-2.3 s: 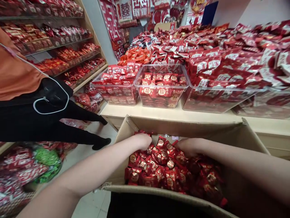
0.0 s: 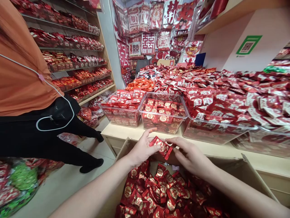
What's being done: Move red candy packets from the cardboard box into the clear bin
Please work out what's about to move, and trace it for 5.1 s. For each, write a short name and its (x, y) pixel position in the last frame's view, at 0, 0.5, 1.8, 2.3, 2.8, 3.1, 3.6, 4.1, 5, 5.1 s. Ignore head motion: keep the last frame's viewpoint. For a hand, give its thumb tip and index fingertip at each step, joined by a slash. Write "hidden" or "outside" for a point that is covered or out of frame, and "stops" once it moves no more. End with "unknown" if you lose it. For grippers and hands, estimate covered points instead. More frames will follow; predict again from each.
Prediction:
red candy packet: (162, 147) (163, 146) (160, 141) hidden hidden hidden hidden hidden hidden hidden
left hand: (163, 146)/(157, 129) (167, 151)/(160, 138) (157, 140)/(154, 144) (151, 139)/(154, 135) (163, 162)/(171, 162) (165, 168)/(174, 169) (153, 194)/(153, 182) (152, 198)/(155, 194) (169, 151)/(168, 147) (170, 154)/(168, 152)
right hand: (174, 150)/(163, 141) (168, 150)/(165, 145) (170, 146)/(169, 143) (162, 124)/(162, 124) (164, 104)/(167, 101) (166, 106)/(167, 104) (169, 133)/(167, 139) (176, 195)/(183, 192) (171, 163)/(171, 168) (170, 162)/(169, 167)

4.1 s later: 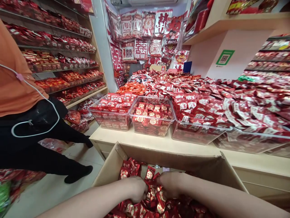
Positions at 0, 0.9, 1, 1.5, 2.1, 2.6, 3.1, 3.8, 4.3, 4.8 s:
red candy packet: hidden (157, 160) (154, 161) (153, 159) (153, 104) (145, 115) hidden hidden hidden hidden
red candy packet: hidden hidden hidden hidden hidden hidden hidden hidden (152, 174) (148, 158)
left hand: (142, 205)/(145, 202) (156, 155)/(156, 151) (157, 158)/(156, 156) (154, 152)/(154, 151) (146, 147)/(149, 145) (147, 152)/(151, 150) (146, 176)/(149, 174) (147, 190)/(151, 185) (156, 184)/(154, 183) (153, 169)/(157, 160)
right hand: (165, 199)/(171, 195) (158, 167)/(158, 172) (157, 166)/(157, 171) (153, 162)/(155, 162) (154, 107)/(156, 107) (146, 113)/(150, 114) (150, 122)/(153, 124) (172, 207)/(168, 201) (157, 176)/(159, 178) (160, 159)/(161, 155)

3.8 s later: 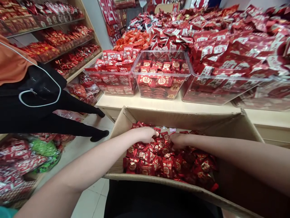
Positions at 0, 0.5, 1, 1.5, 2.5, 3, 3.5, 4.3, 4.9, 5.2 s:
red candy packet: hidden hidden (166, 123) (165, 110) (160, 48) (147, 58) hidden hidden hidden hidden
red candy packet: hidden (158, 130) (155, 115) (152, 111) (148, 110) (148, 110) (148, 109) (147, 125) (144, 112) (141, 103)
red candy packet: hidden hidden hidden hidden hidden hidden hidden hidden (153, 125) (157, 111)
left hand: (154, 142)/(157, 139) (162, 137)/(160, 137) (160, 124)/(164, 117) (165, 116)/(164, 108) (155, 105)/(155, 110) (155, 107)/(154, 111) (156, 107)/(155, 112) (148, 129)/(149, 129) (155, 118)/(154, 127) (151, 105)/(151, 101)
right hand: (175, 152)/(172, 149) (163, 131)/(165, 133) (167, 115)/(168, 112) (164, 114)/(166, 113) (161, 48)/(162, 39) (145, 51)/(146, 53) (141, 59)/(144, 61) (166, 142)/(162, 141) (156, 120)/(156, 123) (165, 109)/(161, 105)

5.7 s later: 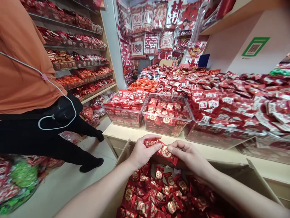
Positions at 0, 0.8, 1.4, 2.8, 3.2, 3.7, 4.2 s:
red candy packet: (167, 153) (166, 98) (161, 100) hidden hidden hidden hidden
red candy packet: hidden hidden hidden (158, 164) (164, 154) (166, 148) (166, 145)
left hand: (161, 145)/(161, 138) (154, 135)/(156, 136) (159, 141)/(160, 143) (158, 141)/(158, 137) (164, 150)/(163, 142) (163, 141)/(164, 143) (165, 149)/(160, 137)
right hand: (169, 147)/(171, 152) (168, 97)/(169, 93) (160, 99)/(162, 101) (163, 169)/(168, 176) (169, 158)/(170, 160) (178, 156)/(170, 150) (172, 150)/(173, 139)

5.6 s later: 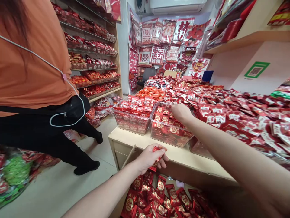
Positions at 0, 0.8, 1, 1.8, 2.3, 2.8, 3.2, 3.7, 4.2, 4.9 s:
red candy packet: (156, 154) (158, 152) (158, 152) (163, 161) (162, 160) (163, 161) (164, 148) (168, 153) (165, 150) (171, 152)
red candy packet: hidden hidden hidden hidden hidden hidden (181, 149) (187, 142) (178, 147) (184, 153)
left hand: (166, 149)/(166, 151) (169, 152)/(168, 153) (168, 152)/(167, 153) (170, 152)/(171, 147) (165, 145)/(170, 143) (173, 154)/(174, 155) (177, 152)/(176, 147) (183, 138)/(182, 140) (179, 143)/(173, 132) (186, 158)/(181, 142)
right hand: (171, 110)/(174, 111) (171, 116)/(173, 114) (168, 113)/(170, 112) (167, 179)/(163, 175) (177, 214)/(172, 198) (179, 212)/(172, 203) (185, 146)/(183, 149) (195, 142)/(196, 144) (186, 150)/(185, 146) (187, 146)/(185, 150)

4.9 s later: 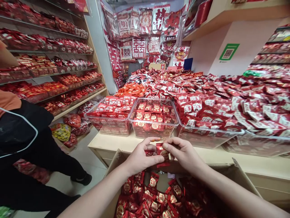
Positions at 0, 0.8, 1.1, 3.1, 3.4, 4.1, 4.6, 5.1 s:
red candy packet: (150, 154) (145, 151) (142, 159) (140, 160) (140, 158) (143, 161) stops
red candy packet: (163, 153) (162, 146) (156, 146) hidden hidden hidden hidden hidden
red candy packet: hidden hidden hidden hidden (156, 144) (160, 140) (161, 135) (153, 143)
left hand: (164, 157)/(160, 140) (157, 145)/(155, 136) (151, 138)/(150, 134) (151, 142)/(151, 141) (144, 136)/(153, 139) (153, 141)/(155, 139) (151, 139)/(154, 143) (151, 139)/(150, 136)
right hand: (164, 145)/(163, 148) (165, 142)/(168, 142) (168, 153)/(158, 146) unknown

